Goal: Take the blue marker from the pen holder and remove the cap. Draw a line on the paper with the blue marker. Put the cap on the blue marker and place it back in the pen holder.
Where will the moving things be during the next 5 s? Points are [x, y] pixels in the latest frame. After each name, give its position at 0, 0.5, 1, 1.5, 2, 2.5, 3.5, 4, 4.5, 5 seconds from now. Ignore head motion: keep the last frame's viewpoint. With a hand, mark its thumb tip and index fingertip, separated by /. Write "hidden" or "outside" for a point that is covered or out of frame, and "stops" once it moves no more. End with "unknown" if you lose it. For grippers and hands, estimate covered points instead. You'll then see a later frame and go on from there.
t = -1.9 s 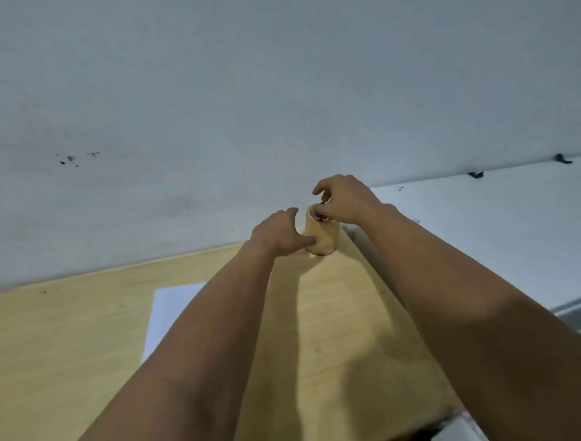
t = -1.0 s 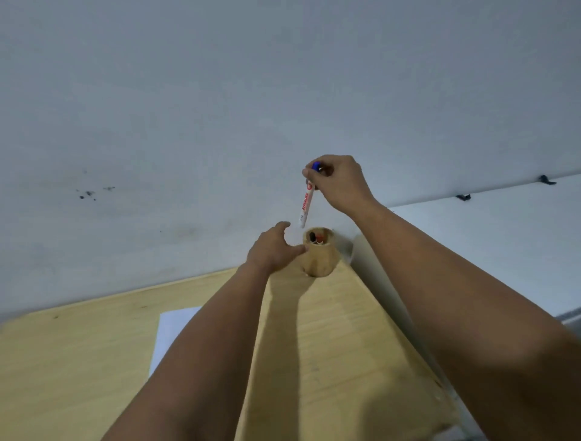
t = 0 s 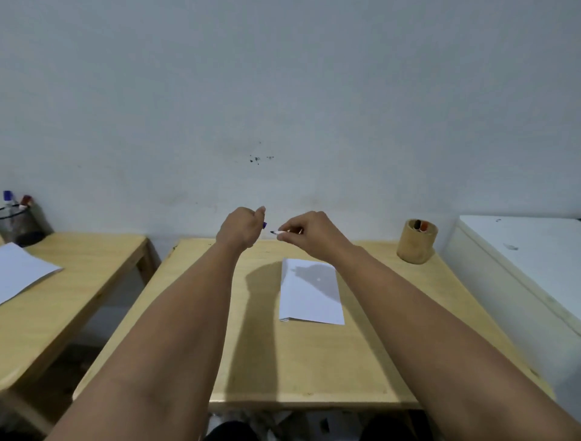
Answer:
blue marker with white barrel: [292, 234] [315, 235] [318, 253] [314, 250] [305, 256] [301, 256] [309, 238] [304, 240] [320, 239] [421, 200]
blue marker cap: [264, 225] [261, 241] [257, 254] [254, 267] [254, 267] [254, 267] [275, 240] [289, 224] [307, 225] [422, 174]
left hand: [260, 208]/[255, 233] [264, 261]/[250, 271] [283, 284]/[282, 278] [293, 304]/[290, 285] [297, 310]/[278, 278] [298, 318]/[276, 277] [262, 264]/[264, 261] [287, 216]/[289, 218] [306, 218]/[310, 221] [387, 224]/[378, 204]
right hand: [280, 233]/[281, 236] [315, 236]/[309, 224] [302, 248]/[305, 248] [300, 244]/[294, 251] [293, 256]/[296, 267] [289, 256]/[288, 265] [298, 242]/[296, 230] [304, 245]/[303, 232] [318, 241]/[316, 231] [417, 190]/[419, 187]

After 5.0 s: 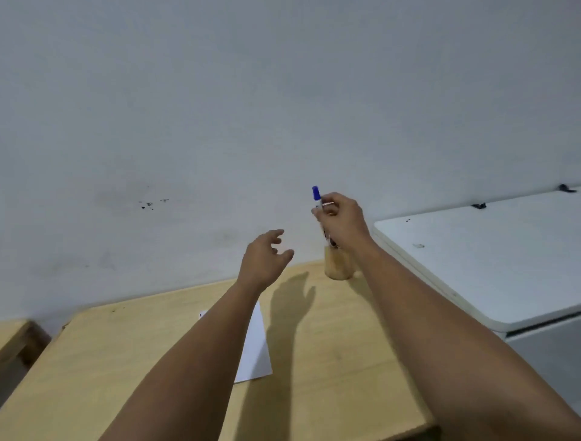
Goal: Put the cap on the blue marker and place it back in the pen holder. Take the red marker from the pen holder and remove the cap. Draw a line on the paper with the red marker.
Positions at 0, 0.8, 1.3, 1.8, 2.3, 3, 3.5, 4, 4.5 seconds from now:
blue marker with white barrel: [322, 218] [350, 239] [349, 241] stops
blue marker cap: [316, 193] [357, 233] [354, 235] [352, 236] stops
red marker with white barrel: hidden hidden [341, 238] [313, 233] [184, 283] [224, 263] [236, 263] [221, 287] [227, 296]
red marker cap: [339, 241] [339, 241] [343, 223] [292, 215] [157, 279] hidden hidden [159, 323] [159, 323]
left hand: [293, 250]/[283, 230] [346, 264]/[331, 247] [343, 266]/[328, 246] [274, 234]/[272, 240] [152, 262]/[159, 291] [158, 294]/[152, 317] [174, 305]/[156, 310] [204, 371]/[206, 337] [202, 371]/[189, 333]
right hand: [316, 209]/[317, 206] [341, 234]/[350, 233] [335, 227]/[341, 227] [295, 217]/[286, 222] [163, 281]/[169, 289] [225, 264]/[218, 264] [224, 248]/[215, 263] [195, 280]/[201, 294] [210, 302]/[213, 311]

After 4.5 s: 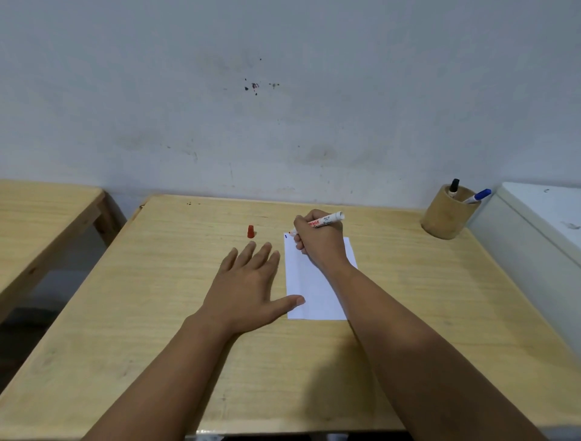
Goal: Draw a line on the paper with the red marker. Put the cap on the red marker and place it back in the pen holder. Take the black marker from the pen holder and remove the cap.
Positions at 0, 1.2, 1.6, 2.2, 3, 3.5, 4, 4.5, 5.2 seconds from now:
red marker with white barrel: [320, 222] [331, 208] [334, 226] [354, 217] [520, 150] [498, 167] [480, 181] [464, 193] [464, 193]
red marker cap: [251, 231] hidden [268, 222] [334, 199] [536, 122] [512, 146] [493, 166] [478, 182] [478, 182]
black marker with white barrel: [452, 194] [452, 194] [452, 194] [452, 194] [452, 194] [466, 183] [482, 170] [423, 197] [341, 210]
black marker cap: [454, 185] [454, 185] [454, 185] [454, 185] [454, 185] [454, 185] [502, 143] [397, 165] [295, 216]
left hand: [300, 295]/[277, 249] [259, 230]/[258, 223] [266, 218]/[270, 217] [334, 188]/[342, 196] [456, 202]/[432, 171] [464, 224]/[447, 198] [456, 217]/[439, 188] [399, 128]/[387, 178] [253, 196]/[237, 221]
right hand: [300, 223]/[302, 233] [297, 195]/[310, 215] [341, 210]/[326, 197] [359, 229]/[353, 213] [533, 143]/[531, 133] [471, 181]/[471, 163] [490, 142]/[490, 150] [409, 178]/[395, 174] [341, 195]/[329, 189]

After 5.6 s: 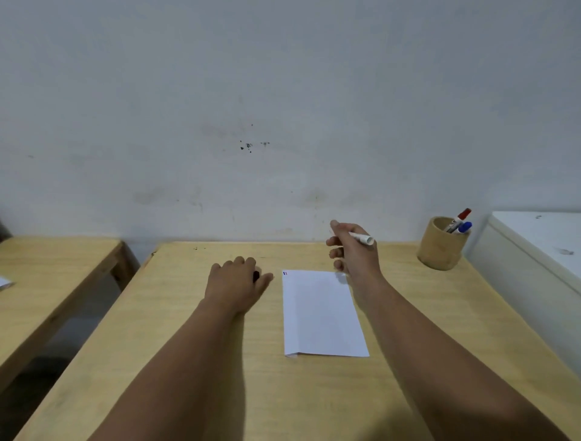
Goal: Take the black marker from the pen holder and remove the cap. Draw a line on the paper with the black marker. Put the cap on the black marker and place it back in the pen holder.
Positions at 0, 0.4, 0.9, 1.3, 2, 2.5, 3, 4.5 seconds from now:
black marker with white barrel: [360, 238] [336, 244] [319, 264] [315, 265] [319, 261] [331, 266] [353, 254] hidden
black marker cap: [256, 275] [256, 277] [255, 278] [255, 278] [255, 278] [265, 265] [322, 233] [452, 212]
left hand: [269, 273]/[249, 274] [293, 317]/[287, 286] [294, 333]/[287, 292] [294, 332]/[279, 289] [279, 298]/[266, 273] [268, 269]/[270, 266] [315, 226]/[317, 231] [458, 247]/[439, 229]
right hand: [335, 224]/[332, 230] [318, 231]/[311, 241] [302, 264]/[303, 276] [300, 267]/[303, 279] [296, 253]/[301, 267] [337, 259]/[322, 243] [351, 258]/[349, 250] [446, 219]/[447, 205]

